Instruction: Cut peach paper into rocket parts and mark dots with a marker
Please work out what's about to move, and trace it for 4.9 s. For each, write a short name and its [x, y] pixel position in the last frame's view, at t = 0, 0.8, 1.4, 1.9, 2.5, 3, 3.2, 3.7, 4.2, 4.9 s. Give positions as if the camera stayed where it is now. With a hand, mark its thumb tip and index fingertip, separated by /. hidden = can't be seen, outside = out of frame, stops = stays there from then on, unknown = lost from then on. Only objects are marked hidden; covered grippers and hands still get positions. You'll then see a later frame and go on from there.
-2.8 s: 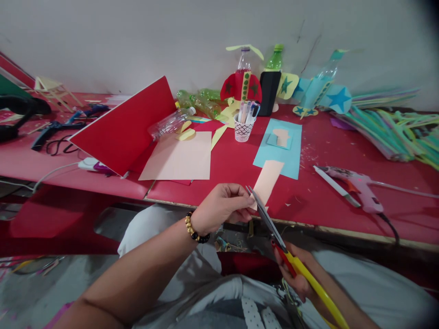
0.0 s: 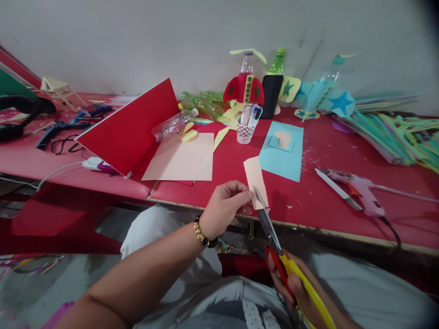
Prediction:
folded peach paper piece: [256, 183] [251, 183] [254, 187] [252, 189] [256, 197] [253, 198] [255, 205] [252, 207] [247, 208] [250, 217]
left hand: [256, 192]/[250, 198] [256, 193]/[251, 199] [260, 198]/[255, 203] [259, 191]/[259, 198] [265, 201]/[259, 207] [260, 194]/[259, 201] [265, 201]/[263, 209] [260, 205]/[259, 214] [257, 205]/[250, 214] [261, 211]/[253, 222]
right hand: [294, 279]/[274, 275] [289, 275]/[269, 275] [288, 276]/[263, 265] [285, 272]/[266, 271] [287, 277]/[265, 271] [286, 275]/[267, 271] [286, 279]/[266, 266] [295, 283]/[269, 276] [296, 283]/[273, 278] unknown

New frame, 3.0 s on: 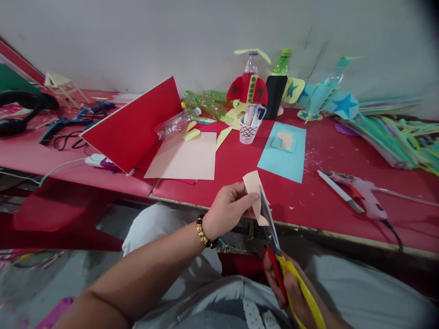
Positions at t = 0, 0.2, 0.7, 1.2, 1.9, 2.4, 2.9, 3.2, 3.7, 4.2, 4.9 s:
scissors with red and yellow handles: [276, 250] [278, 250] [279, 253] [281, 254] [282, 255] [284, 256] [289, 238] [286, 200] [278, 192] stops
folded peach paper piece: [257, 197] [259, 205] [255, 207] [250, 208] [253, 217] [243, 216] [244, 201] [245, 188] [264, 206] [283, 208] [284, 201]
left hand: [264, 194]/[262, 201] [269, 201]/[266, 209] [264, 205]/[262, 214] [260, 205]/[254, 214] [264, 211]/[256, 222] [262, 211]/[254, 221] [256, 192]/[250, 201] [257, 196]/[255, 192] [269, 208]/[262, 204] [273, 211]/[263, 212] [269, 191]/[264, 187]
right hand: [289, 275]/[268, 271] [288, 279]/[267, 266] [297, 283]/[271, 276] [299, 284]/[274, 278] unknown

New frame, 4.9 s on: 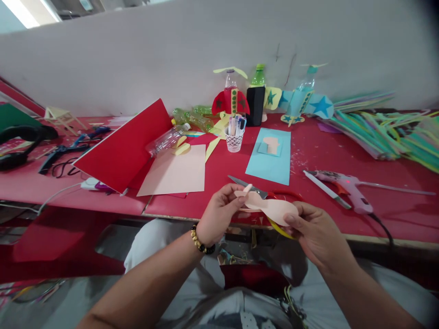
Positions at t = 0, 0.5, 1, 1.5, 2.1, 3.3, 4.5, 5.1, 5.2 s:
folded peach paper piece: [266, 207] [253, 200] [250, 201] [258, 196] [268, 195] [273, 189] [283, 213] [280, 207] [279, 207]
left hand: [250, 198]/[247, 194] [244, 194]/[242, 195] [242, 192]/[238, 196] [237, 190]/[230, 187] [239, 190]/[231, 188] [273, 191]/[261, 196] [294, 209]/[275, 214] [276, 183]/[295, 218] [273, 185]/[292, 215]
right hand: [281, 214]/[291, 224] [280, 213]/[285, 228] [281, 214]/[281, 228] [298, 204]/[300, 209] [311, 197]/[314, 201] [317, 183]/[315, 188] [302, 189]/[300, 199] [309, 196]/[310, 192] [308, 195]/[309, 191]

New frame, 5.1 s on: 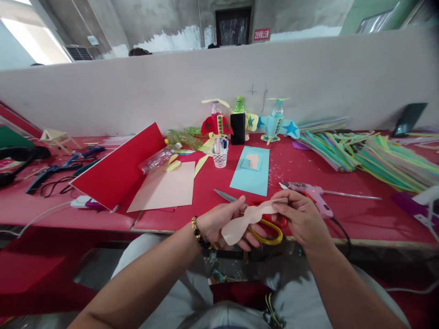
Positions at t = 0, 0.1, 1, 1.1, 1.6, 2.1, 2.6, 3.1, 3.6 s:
folded peach paper piece: [252, 215] [252, 215] [241, 222] [242, 224] [243, 233] [245, 223] [248, 223] [252, 200] [227, 206]
left hand: [247, 194]/[265, 224] [246, 196]/[263, 222] [246, 202]/[254, 213] [250, 211]/[255, 215] [252, 219]/[251, 229] [253, 225]/[256, 222] [245, 222]/[244, 229] [227, 202]/[224, 213] [237, 212]/[238, 218]
right hand: [273, 204]/[274, 200] [273, 203]/[274, 200] [257, 227]/[246, 207] [259, 226]/[248, 208] [258, 225]/[250, 219] [258, 221]/[257, 224] [258, 220]/[259, 225] [268, 213]/[263, 210] [247, 225]/[237, 218]

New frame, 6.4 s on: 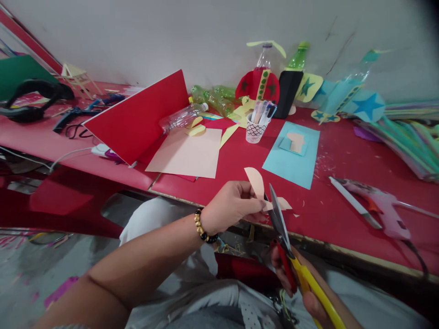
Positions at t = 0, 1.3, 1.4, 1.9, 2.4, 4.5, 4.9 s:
folded peach paper piece: [257, 185] [265, 182] [266, 182] [272, 181] [274, 182] [267, 179] [255, 184]
left hand: [276, 205]/[268, 206] [270, 200]/[260, 202] [269, 200]/[259, 201] [268, 197]/[261, 200] [268, 197]/[261, 200] [269, 194]/[261, 198] [258, 179]/[250, 182]

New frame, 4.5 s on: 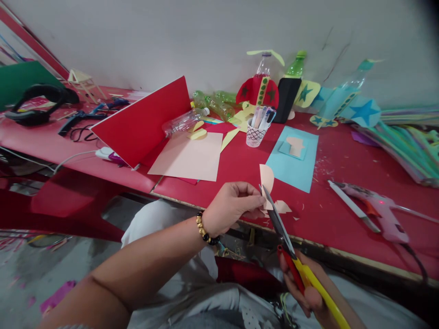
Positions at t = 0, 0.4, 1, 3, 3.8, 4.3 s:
folded peach paper piece: [267, 183] [255, 187] [254, 187] [257, 193] [258, 194] [262, 203]
left hand: [269, 197]/[261, 201] [258, 182]/[250, 185] [254, 181]/[245, 184] [265, 193]/[260, 198] [264, 192]/[261, 197] [268, 198]/[265, 205]
right hand: [312, 299]/[282, 271] [307, 309]/[278, 275] [311, 298]/[279, 275] unknown

